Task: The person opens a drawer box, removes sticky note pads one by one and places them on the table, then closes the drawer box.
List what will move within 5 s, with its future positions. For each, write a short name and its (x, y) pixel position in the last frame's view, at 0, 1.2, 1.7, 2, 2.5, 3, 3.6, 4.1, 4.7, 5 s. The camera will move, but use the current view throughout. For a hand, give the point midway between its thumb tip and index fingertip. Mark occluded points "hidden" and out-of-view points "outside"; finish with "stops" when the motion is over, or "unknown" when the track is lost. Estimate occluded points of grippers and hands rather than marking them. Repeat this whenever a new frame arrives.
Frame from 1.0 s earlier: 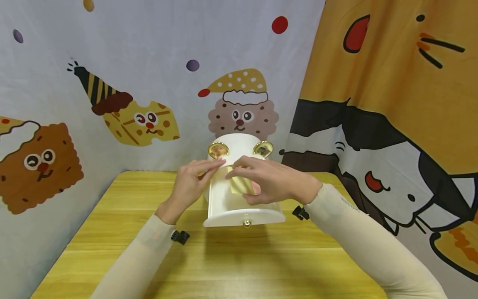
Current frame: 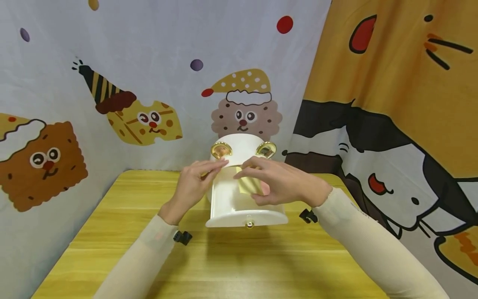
yellow sticky note pad: (250, 184) (259, 181) (263, 180) (266, 180) (270, 178) (277, 176) (283, 176) (287, 177) (289, 180) (290, 182)
right hand: (245, 188) (255, 187) (258, 186) (260, 184) (264, 182) (272, 180) (280, 179) (285, 179) (287, 183) (287, 185)

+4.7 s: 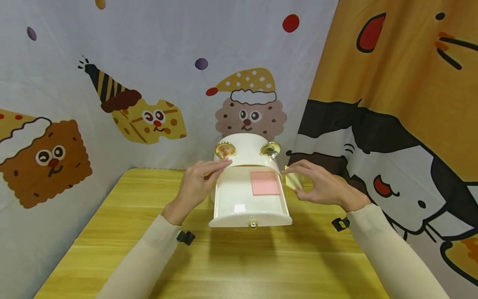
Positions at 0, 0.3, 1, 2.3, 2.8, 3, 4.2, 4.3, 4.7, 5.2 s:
yellow sticky note pad: (294, 180) (294, 183) (296, 187) (298, 196) (301, 201) stops
right hand: (292, 184) (292, 186) (294, 190) (298, 199) (299, 204) (300, 206) (300, 209) (300, 209) (300, 208) (299, 204)

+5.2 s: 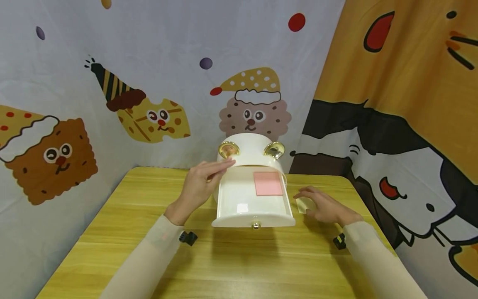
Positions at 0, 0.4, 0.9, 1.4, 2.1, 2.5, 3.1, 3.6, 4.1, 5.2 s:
right hand: (303, 205) (300, 203) (296, 198) (294, 193) (296, 191) (295, 191) (296, 189) (294, 188) (287, 188) (272, 191)

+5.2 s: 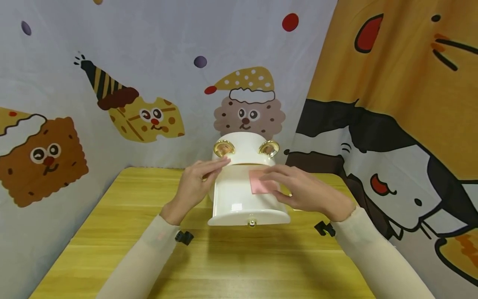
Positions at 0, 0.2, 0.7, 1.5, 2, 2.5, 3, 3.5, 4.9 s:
pink sticky note pad: (263, 182) (263, 182) (263, 182) (260, 185) (260, 188) (260, 189) (260, 190) stops
right hand: (268, 189) (264, 190) (260, 189) (257, 190) (255, 191) (255, 192) (255, 193) (255, 194) (253, 198)

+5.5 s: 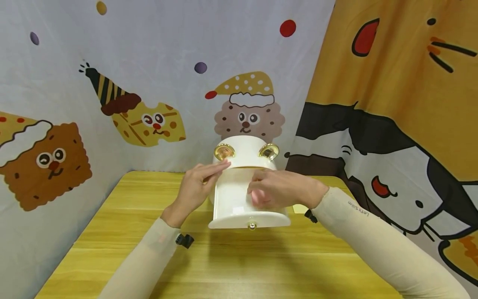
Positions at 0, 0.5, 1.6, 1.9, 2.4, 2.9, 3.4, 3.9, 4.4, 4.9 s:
pink sticky note pad: (259, 196) (260, 197) (261, 197) (262, 196) (260, 195) (259, 192) (261, 190) (264, 190) (269, 191) (276, 192)
right hand: (255, 202) (254, 201) (255, 201) (256, 200) (253, 200) (252, 198) (254, 195) (256, 194) (261, 196) (268, 196)

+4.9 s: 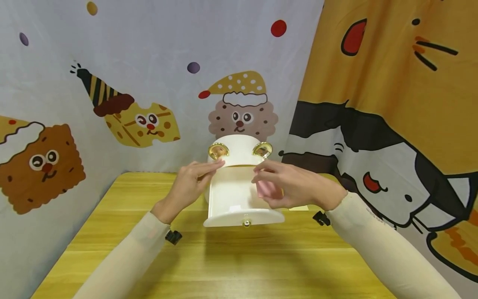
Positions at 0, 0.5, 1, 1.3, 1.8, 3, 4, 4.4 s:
pink sticky note pad: (269, 189) (273, 189) (280, 190) (284, 190) (289, 191) (293, 194) (294, 200) (294, 203)
right hand: (261, 194) (266, 193) (273, 194) (276, 193) (281, 195) (285, 197) (288, 205) (288, 208)

